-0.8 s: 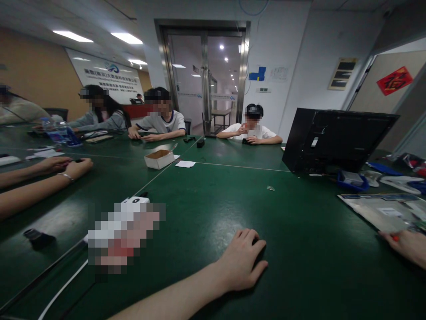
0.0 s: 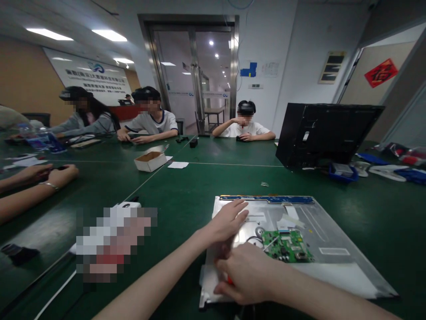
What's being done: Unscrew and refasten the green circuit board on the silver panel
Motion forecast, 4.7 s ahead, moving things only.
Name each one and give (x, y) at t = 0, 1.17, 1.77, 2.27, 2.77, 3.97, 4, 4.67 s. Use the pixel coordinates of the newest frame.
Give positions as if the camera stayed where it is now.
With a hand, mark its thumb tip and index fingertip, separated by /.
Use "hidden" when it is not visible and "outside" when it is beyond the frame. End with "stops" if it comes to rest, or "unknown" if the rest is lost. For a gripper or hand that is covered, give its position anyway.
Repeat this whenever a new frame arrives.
silver display panel: (283, 246) (233, 251) stops
green circuit board: (286, 246) (237, 252) stops
orange and black screwdriver: (230, 279) (271, 235) (278, 231) (277, 232) (276, 233) (272, 239) stops
left hand: (247, 212)/(250, 206) (213, 215)/(214, 217) (216, 229)/(221, 225) (212, 230)/(213, 233) (209, 247)/(205, 248) (200, 241)/(203, 244) (200, 240)/(202, 244) (210, 222)/(212, 219)
right hand: (216, 292)/(225, 274) (262, 237)/(262, 236) (270, 233)/(265, 227) (269, 232)/(265, 235) (269, 232)/(265, 236) (271, 238)/(263, 240) stops

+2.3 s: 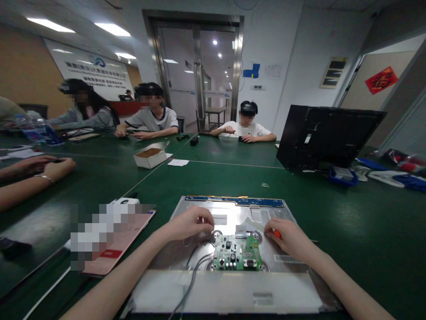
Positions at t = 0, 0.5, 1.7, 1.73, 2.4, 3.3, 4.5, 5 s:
green circuit board: (237, 252) (237, 252) (237, 252) (237, 252) (237, 252) (237, 252) (236, 237) (234, 231)
orange and black screwdriver: (277, 234) (276, 235) (272, 240) (272, 241) (273, 240) (222, 216) hidden (246, 226)
left hand: (211, 229)/(212, 233) (208, 247)/(204, 248) (199, 240)/(202, 244) (199, 240)/(201, 243) (210, 221)/(211, 219) (209, 221)/(214, 222) stops
right hand: (269, 233)/(264, 236) (269, 233)/(265, 237) (270, 240)/(262, 241) (270, 239)/(262, 241) (271, 239)/(264, 243) (217, 224)/(216, 219) (239, 234)/(236, 236) (239, 225)/(237, 226)

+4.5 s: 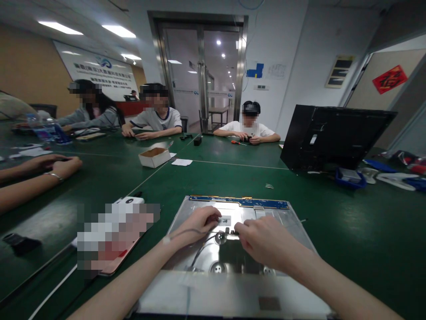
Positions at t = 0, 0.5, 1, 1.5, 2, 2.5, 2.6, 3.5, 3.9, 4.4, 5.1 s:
green circuit board: (241, 238) (239, 232) (237, 254) (236, 256) (237, 256) (241, 255) stops
orange and black screwdriver: hidden (251, 228) (242, 259) (239, 251) (239, 252) (271, 219) (271, 224) hidden hidden (317, 283) (247, 211)
left hand: (215, 223)/(220, 221) (216, 223)/(220, 221) (215, 224)/(219, 222) (216, 224)/(219, 222) (215, 224)/(220, 222) (215, 223)/(219, 223) (217, 223)/(217, 224) (220, 228)/(221, 229) (221, 228)/(222, 228) (219, 228)/(222, 229) (222, 233)/(222, 234)
right hand: (244, 235)/(241, 238) (244, 226)/(242, 227) (243, 268)/(241, 257) (237, 278)/(230, 247) (240, 271)/(231, 246) (273, 193)/(259, 193) (272, 200)/(263, 209) unknown

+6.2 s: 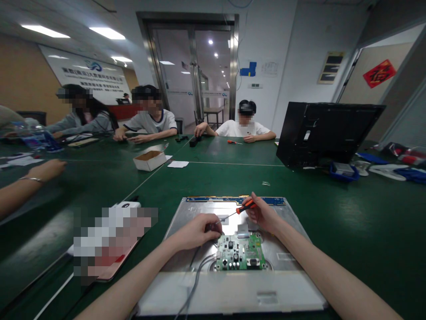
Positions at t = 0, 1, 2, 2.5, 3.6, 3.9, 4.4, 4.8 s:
orange and black screwdriver: (241, 209) (225, 196) (224, 205) (223, 205) (223, 206) stops
right hand: (250, 195)/(244, 205) (222, 203)/(219, 194) (221, 216)/(217, 205) (221, 216)/(215, 206) (217, 214)/(214, 205) (222, 214)/(214, 205) (220, 213)/(220, 209) (224, 213)/(218, 208)

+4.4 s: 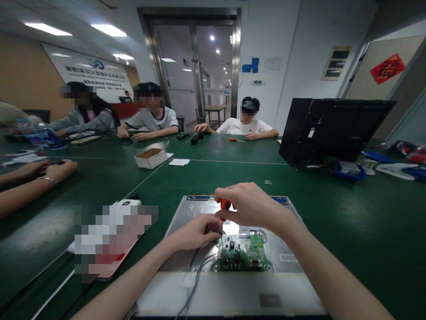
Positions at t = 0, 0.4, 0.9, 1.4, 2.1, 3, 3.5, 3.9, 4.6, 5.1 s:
right hand: (220, 213)/(220, 209) (225, 213)/(219, 207) (228, 217)/(220, 211) (224, 218)/(222, 212) (226, 220)/(223, 214) (228, 215)/(222, 209) (231, 218)/(223, 211) (225, 213)/(226, 207) (226, 218)/(223, 207) (224, 213)/(223, 205)

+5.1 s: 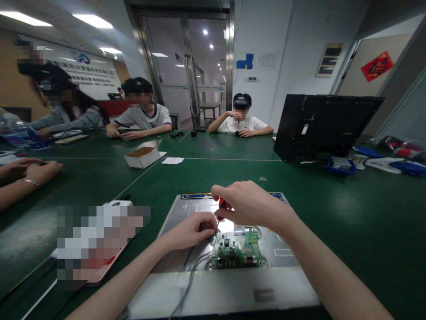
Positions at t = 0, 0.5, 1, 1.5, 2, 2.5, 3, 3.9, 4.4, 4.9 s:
right hand: (218, 212)/(217, 203) (223, 212)/(215, 206) (227, 214)/(216, 205) (223, 215)/(215, 205) (222, 214)/(215, 203) (219, 214)/(216, 204) (219, 213)/(215, 202) (221, 215)/(214, 206) (217, 211)/(217, 203) (220, 209)/(216, 204)

